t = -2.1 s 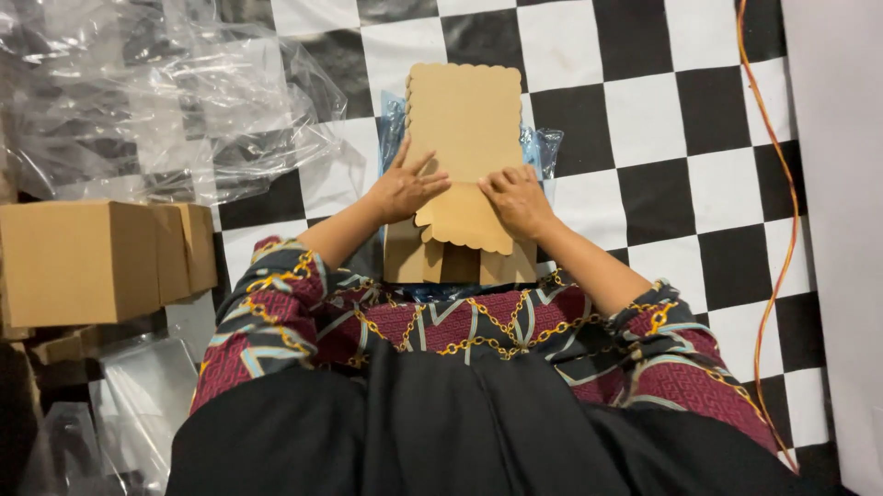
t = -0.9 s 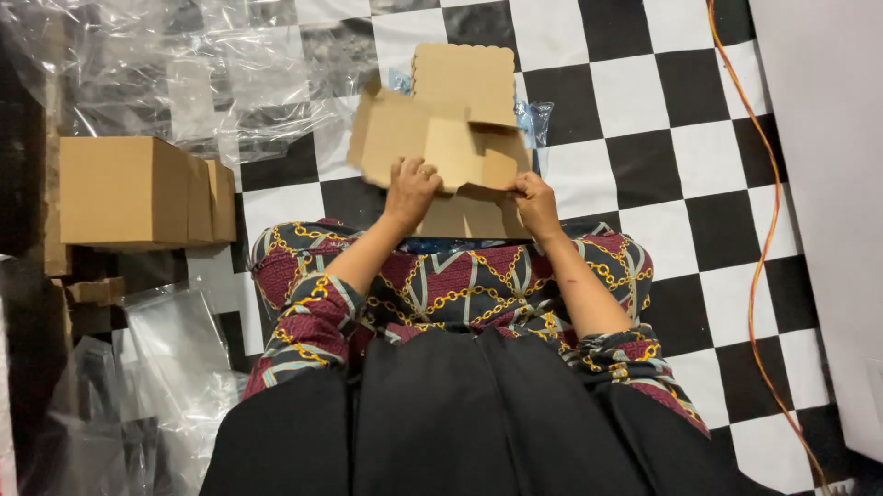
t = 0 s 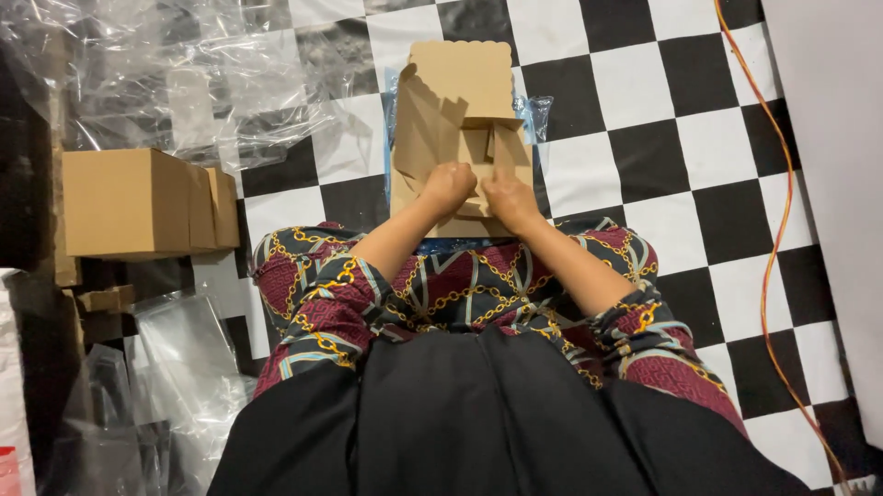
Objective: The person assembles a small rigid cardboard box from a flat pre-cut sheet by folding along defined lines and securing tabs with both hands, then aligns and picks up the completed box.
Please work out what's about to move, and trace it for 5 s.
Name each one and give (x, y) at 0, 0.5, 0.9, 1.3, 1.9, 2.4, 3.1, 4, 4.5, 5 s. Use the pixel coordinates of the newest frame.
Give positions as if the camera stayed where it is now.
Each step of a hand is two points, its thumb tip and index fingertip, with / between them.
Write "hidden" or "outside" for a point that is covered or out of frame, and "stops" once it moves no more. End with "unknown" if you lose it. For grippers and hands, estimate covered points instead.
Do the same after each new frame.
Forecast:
scalloped brown cardboard folding box: (458, 149) (463, 155) (459, 151) (455, 150) (446, 154) (443, 156) (432, 167) stops
left hand: (470, 180)/(462, 185) (463, 183)/(459, 189) (469, 186)/(468, 188) (480, 215)/(479, 196) (466, 173)/(462, 164) (457, 188)/(463, 185) (491, 188)/(495, 162) (492, 178)/(492, 175) (500, 176)/(500, 174) (495, 178)/(492, 175)
right hand: (494, 189)/(491, 188) (529, 195)/(538, 165) (521, 194)/(522, 198) (520, 180)/(526, 174) (529, 173)/(532, 163) (525, 173)/(533, 167) (499, 193)/(498, 192) (499, 187)/(507, 185) (490, 185)/(508, 178) (493, 184)/(514, 176)

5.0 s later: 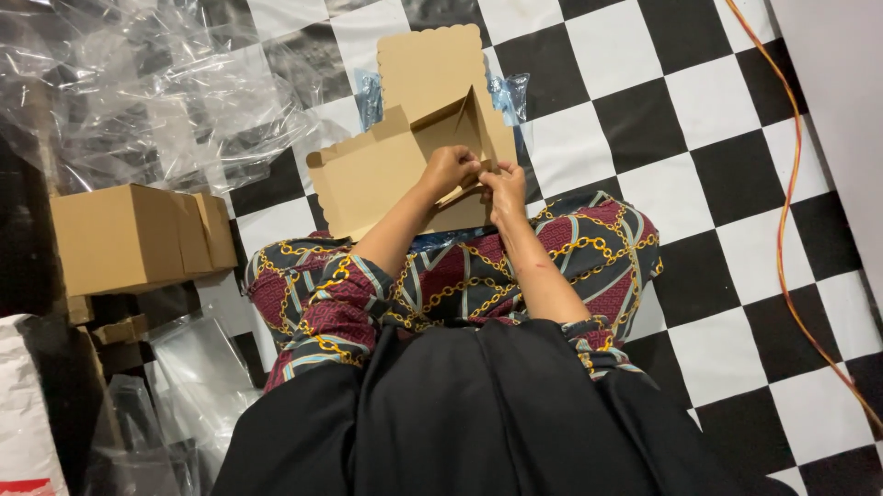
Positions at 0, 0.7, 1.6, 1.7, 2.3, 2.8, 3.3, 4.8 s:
left hand: (480, 168)/(477, 165) (480, 172)/(481, 174) (474, 180)/(484, 170) (478, 179)/(479, 177) (490, 159)/(488, 150) (480, 173)/(479, 165) (414, 201)/(413, 205) (450, 169)/(458, 161)
right hand: (479, 175)/(500, 163) (489, 184)/(507, 172) (488, 181)/(506, 170) (490, 180)/(509, 168) (498, 166)/(508, 151) (474, 172)/(486, 172) (472, 172)/(472, 173) (464, 174)/(470, 174)

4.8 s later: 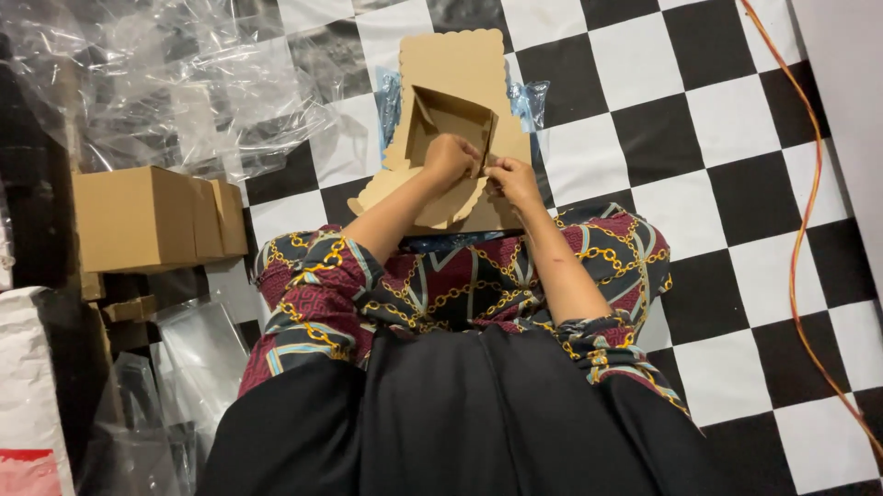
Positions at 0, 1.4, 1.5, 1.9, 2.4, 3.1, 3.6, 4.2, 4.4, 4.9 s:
scalloped brown cardboard folding box: (436, 157) (443, 158) (443, 157) (442, 158) (440, 155) (434, 153) (438, 135) (448, 139) stops
left hand: (469, 168)/(477, 161) (472, 169)/(477, 154) (471, 168)/(475, 153) (475, 167)/(480, 152) (484, 181)/(479, 150) (479, 176)/(476, 145) (475, 172)/(475, 162) (465, 188)/(456, 179) (455, 189)/(448, 184) (427, 161)/(420, 169)
right hand: (482, 175)/(488, 176) (484, 163)/(490, 170) (484, 164)/(488, 171) (484, 169)/(490, 176) (481, 178)/(484, 181) (479, 191)/(478, 170) (491, 179)/(486, 164) (472, 192)/(473, 191) (491, 147)/(494, 141) (496, 167)/(497, 156)

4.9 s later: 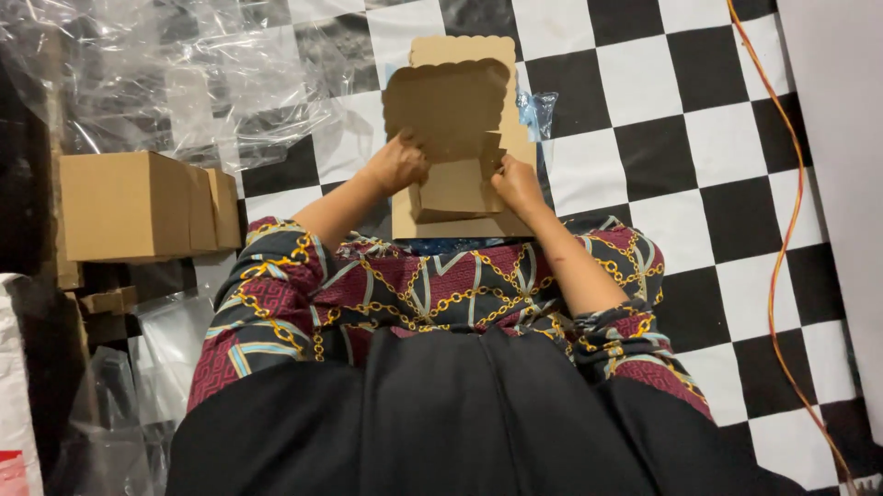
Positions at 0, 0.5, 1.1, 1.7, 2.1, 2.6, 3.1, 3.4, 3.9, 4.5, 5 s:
scalloped brown cardboard folding box: (450, 146) (451, 134) (441, 149) (436, 143) (439, 146) (437, 149) (440, 151) (438, 147) (456, 146) (457, 149) (482, 139)
left hand: (431, 166)/(423, 173) (465, 184)/(458, 177) (450, 184)/(449, 183) (448, 182)/(452, 176) (449, 181)/(454, 177) (453, 189)/(458, 182) (464, 189)/(472, 181) (462, 184)/(466, 173) (464, 193)/(471, 179) (474, 185)/(463, 189) (471, 197)/(474, 190)
right hand: (498, 176)/(500, 166) (479, 169)/(475, 181) (468, 199)/(486, 183) (457, 187)/(477, 173) (461, 191)/(477, 176) (459, 193)/(475, 180) (472, 188)/(481, 177) (479, 195)/(483, 180) (477, 185)/(483, 177) (469, 187)/(468, 180) (508, 171)/(533, 152)

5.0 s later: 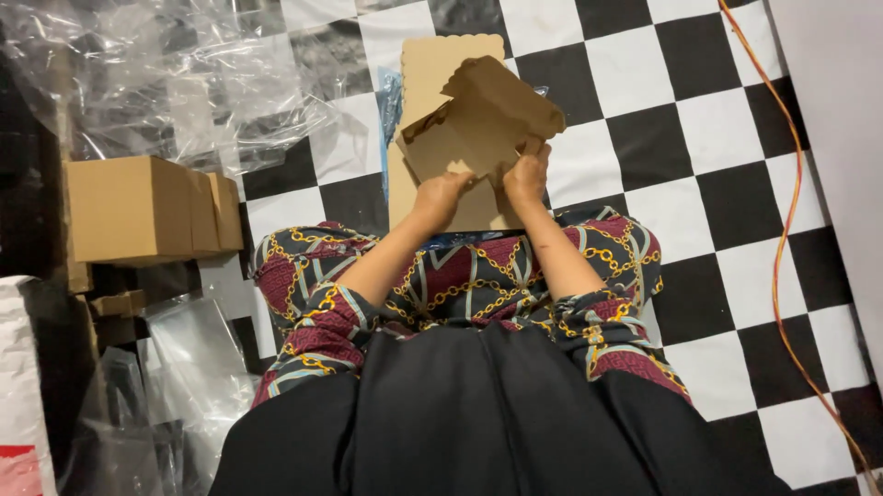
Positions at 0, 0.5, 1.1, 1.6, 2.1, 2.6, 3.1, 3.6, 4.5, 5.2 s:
scalloped brown cardboard folding box: (475, 132) (465, 132) (440, 144) (430, 172) (432, 165) (430, 165) (441, 154) (427, 164) (419, 153) (412, 155)
left hand: (466, 190)/(470, 183) (467, 198)/(467, 186) (469, 157)/(464, 161) (460, 173)/(458, 181) (470, 180)/(465, 181) (467, 186)/(465, 185) (466, 195)/(467, 190) (460, 201)/(460, 193) (443, 161)/(449, 155) (437, 166)/(431, 172)
right hand: (503, 163)/(526, 143) (501, 163)/(507, 160) (476, 180)/(482, 174) (472, 182)/(483, 169) (472, 181)/(479, 174) (479, 188)/(485, 187) (468, 199)/(469, 189) (445, 186)/(476, 153) (448, 173)/(450, 163) (451, 166)/(456, 172)

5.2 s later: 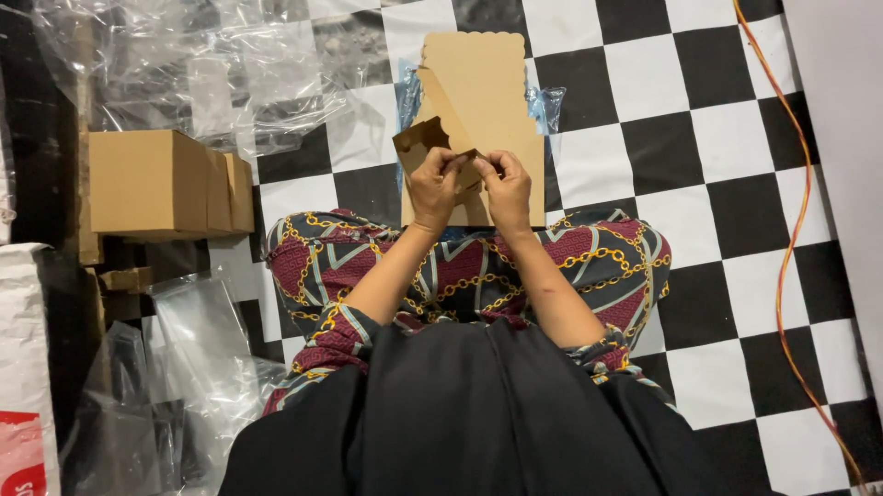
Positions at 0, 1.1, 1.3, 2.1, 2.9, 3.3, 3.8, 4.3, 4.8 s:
scalloped brown cardboard folding box: (439, 145) (428, 166) (435, 171) (447, 152) (455, 149) (442, 147) (458, 151) stops
left hand: (463, 157)/(456, 163) (473, 162)/(469, 163) (471, 157)/(471, 154) (488, 158)/(484, 152) (493, 162)/(487, 150) (480, 168)/(474, 168) (398, 175)/(406, 169) (470, 156)/(458, 150) (466, 167)/(466, 157)
right hand: (477, 158)/(481, 164) (478, 159)/(481, 155) (482, 157)/(492, 145) (499, 163)/(507, 145) (500, 161)/(505, 147) (492, 168)/(496, 154) (505, 172)/(509, 156) (477, 170)/(480, 160) (485, 176)/(481, 171)

